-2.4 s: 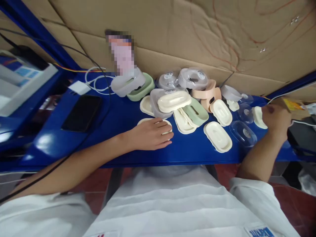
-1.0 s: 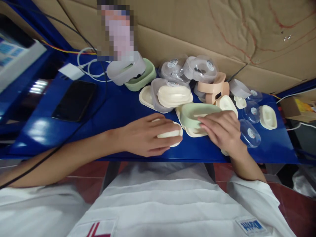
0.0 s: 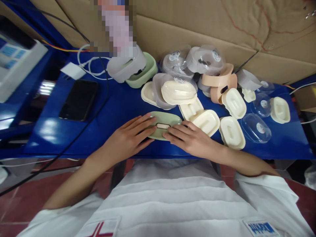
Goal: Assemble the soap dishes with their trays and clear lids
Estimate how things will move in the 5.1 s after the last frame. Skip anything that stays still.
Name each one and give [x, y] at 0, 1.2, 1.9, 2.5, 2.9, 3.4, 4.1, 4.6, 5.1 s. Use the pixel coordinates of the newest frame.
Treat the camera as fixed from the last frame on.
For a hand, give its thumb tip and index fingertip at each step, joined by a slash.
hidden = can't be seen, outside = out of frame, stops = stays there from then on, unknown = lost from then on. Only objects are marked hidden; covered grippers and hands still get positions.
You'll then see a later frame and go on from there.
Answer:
green soap dish: [162, 125] [158, 129] [156, 128] [131, 119] [117, 112] stops
peach soap dish: [224, 90] [224, 90] [224, 90] [224, 90] [224, 90] [223, 90] [203, 107] [190, 118] [174, 131]
clear lid with sticker: hidden [159, 124] [157, 125] [130, 116] [116, 108] stops
cream soap tray: [205, 123] [205, 123] [205, 123] [201, 125] [178, 130] [173, 133] stops
left hand: [151, 138]/[158, 129] [151, 144]/[147, 115] [149, 145]/[146, 121] [127, 134]/[114, 111] [173, 156]/[181, 143] [163, 147]/[173, 142] [166, 143]/[164, 140] [164, 145]/[173, 134] [166, 146]/[171, 142]
right hand: [172, 140]/[164, 135] [166, 142]/[159, 126] [175, 138]/[151, 137] [200, 139]/[191, 131] [194, 148]/[180, 142] [216, 97]/[217, 100] [223, 116]/[224, 100] [199, 137]/[191, 128] [184, 150]/[172, 141]

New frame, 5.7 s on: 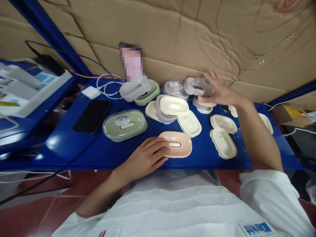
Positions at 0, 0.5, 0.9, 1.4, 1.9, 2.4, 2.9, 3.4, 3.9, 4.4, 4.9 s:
peach soap dish: [175, 144] [175, 144] [172, 144] [170, 144] [169, 145] [149, 151] [122, 142] stops
gray soap dish: [161, 112] [161, 112] [161, 112] [161, 112] [161, 112] [161, 112] [161, 112] [167, 108] [169, 143] [170, 143] [169, 146]
clear lid with sticker: [205, 84] [204, 85] [194, 113] [172, 140] [170, 142] [150, 148] [121, 138] stops
clear lid with sticker: [175, 86] [175, 86] [175, 86] [175, 86] [175, 86] [175, 86] [175, 86] [175, 86] [175, 86] [175, 86] [182, 89]
cream soap tray: [174, 105] [174, 105] [174, 105] [174, 105] [174, 105] [173, 106] [171, 142] [170, 145] [170, 143] [170, 143] [169, 145]
left hand: [166, 157]/[170, 153] [166, 157]/[171, 153] [164, 155]/[167, 152] [165, 155]/[171, 144] [164, 157]/[168, 144] [142, 161]/[143, 153] [122, 156]/[117, 149] [162, 157]/[166, 154] [160, 157]/[168, 150] stops
right hand: [201, 102]/[203, 75] [205, 99]/[203, 78] [191, 127]/[191, 107] [174, 158]/[168, 140] [173, 161]/[166, 144] [183, 121]/[178, 111] [181, 155]/[175, 151] [163, 122]/[164, 109] [185, 157]/[175, 152] [196, 113]/[189, 106] [184, 103]/[186, 85]

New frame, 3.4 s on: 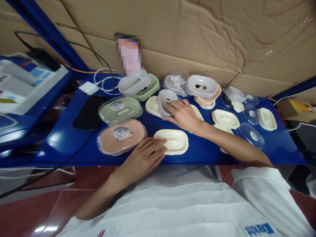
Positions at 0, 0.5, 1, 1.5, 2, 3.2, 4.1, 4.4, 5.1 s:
gray soap dish: [167, 103] [170, 140] [171, 139] [170, 142] [171, 142] [169, 142] [171, 121] [173, 108] [173, 108]
gray soap dish: [201, 86] [201, 86] [201, 86] [201, 86] [201, 86] [201, 86] [201, 86] [201, 86] [194, 131]
clear lid with sticker: [175, 80] [175, 80] [175, 80] [183, 83] [174, 139] [171, 140] [172, 118] [175, 105] [175, 105]
cream soap tray: [153, 105] [153, 105] [153, 105] [153, 105] [153, 105] [153, 105] [205, 117] [194, 142] [177, 142]
left hand: [163, 154]/[167, 150] [161, 153]/[169, 146] [162, 153]/[169, 147] [160, 154]/[170, 148] [164, 154]/[169, 141] [164, 154]/[166, 144] [162, 134]/[165, 120] [177, 152]/[188, 143] [169, 149]/[180, 140]
right hand: [164, 118]/[164, 105] [186, 154]/[176, 148] [197, 109]/[190, 102] [185, 99]/[187, 79] [180, 154]/[172, 140] [181, 153]/[175, 140] [214, 135]/[211, 129] [205, 159]/[200, 153] [203, 148]/[200, 143]

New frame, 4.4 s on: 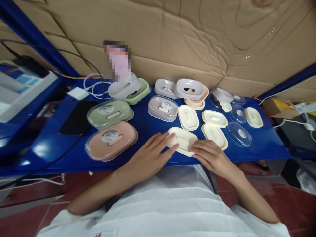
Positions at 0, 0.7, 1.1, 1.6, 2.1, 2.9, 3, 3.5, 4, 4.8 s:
gray soap dish: [190, 90] [181, 131] [167, 136] [169, 141] [170, 142] [163, 131] [162, 124] [148, 120] stops
clear lid with sticker: [239, 134] [239, 134] [239, 134] [240, 135] [173, 139] [164, 128] [162, 122] [149, 118] stops
cream soap tray: [182, 141] [166, 142] [167, 137] [169, 142] hidden hidden hidden hidden hidden hidden
cream soap tray: [189, 118] [189, 118] [189, 118] [189, 118] [189, 118] [187, 117] [188, 118] [182, 144] [170, 144] [171, 143]
left hand: [168, 153]/[178, 143] [160, 150]/[170, 140] [162, 151]/[165, 139] [160, 153]/[166, 144] [162, 154]/[167, 138] [160, 151]/[169, 143] [161, 147]/[166, 136] [167, 159]/[175, 151] [164, 158]/[166, 157] [164, 157]/[167, 155]
right hand: [196, 158]/[190, 152] [193, 147]/[188, 142] [176, 152]/[166, 146] [236, 141]/[246, 130] [184, 154]/[184, 136] [179, 142]/[182, 122] [186, 136]/[186, 120] [196, 157]/[188, 153] [232, 104]/[225, 99] [251, 123]/[254, 120]

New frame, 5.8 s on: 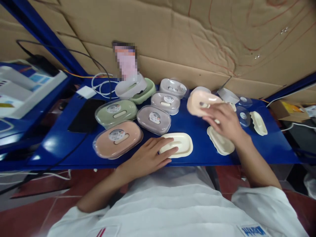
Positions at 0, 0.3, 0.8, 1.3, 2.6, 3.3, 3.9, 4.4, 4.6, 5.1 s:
peach soap dish: [203, 103] [176, 139] [177, 143] [177, 143] [177, 144] [175, 145] [175, 145] [175, 143] [175, 143] [180, 146]
clear lid with sticker: [243, 117] [243, 117] [243, 117] [241, 125] [180, 141] [178, 141] [177, 143] [178, 140] [178, 140] [182, 143]
cream soap tray: [176, 145] [173, 154] [177, 143] [176, 143] hidden hidden hidden hidden hidden hidden
left hand: [168, 158]/[176, 150] [169, 157]/[175, 145] [170, 158]/[173, 149] [168, 157]/[174, 149] [168, 155]/[177, 140] [165, 154]/[174, 140] [163, 154]/[173, 143] [165, 153]/[173, 139] [167, 154]/[174, 138] [156, 155]/[162, 145]
right hand: [204, 117]/[200, 109] [180, 156]/[173, 153] [234, 138]/[214, 126] [235, 122]/[247, 119] [180, 159]/[173, 145] [180, 159]/[171, 144] [179, 161]/[168, 149] [179, 158]/[170, 144] [179, 157]/[172, 143] [183, 160]/[176, 144]

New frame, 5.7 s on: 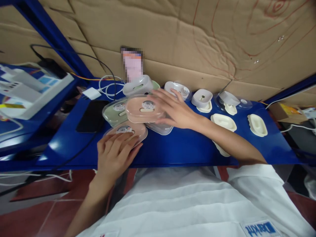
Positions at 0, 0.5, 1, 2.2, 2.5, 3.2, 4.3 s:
gray soap dish: [202, 98] [202, 98] [203, 99] [186, 141] [185, 142] [186, 142] [203, 98]
clear lid with sticker: [182, 90] [182, 90] [182, 90] [182, 90] [193, 90] [187, 139] [204, 95]
cream soap tray: [222, 148] [204, 141] [185, 145] [186, 141] [185, 142] hidden hidden
left hand: [138, 143]/[140, 137] [178, 162]/[185, 153] [177, 157]/[177, 155] [176, 153]/[178, 148] [175, 153]/[177, 148] [174, 153]/[183, 141] [175, 159]/[181, 149]
right hand: [154, 123]/[147, 99] [208, 156]/[201, 146] [206, 109]/[204, 100] [187, 106]/[191, 87] [197, 98]/[195, 91] [194, 154]/[194, 142] [190, 103]/[186, 92]

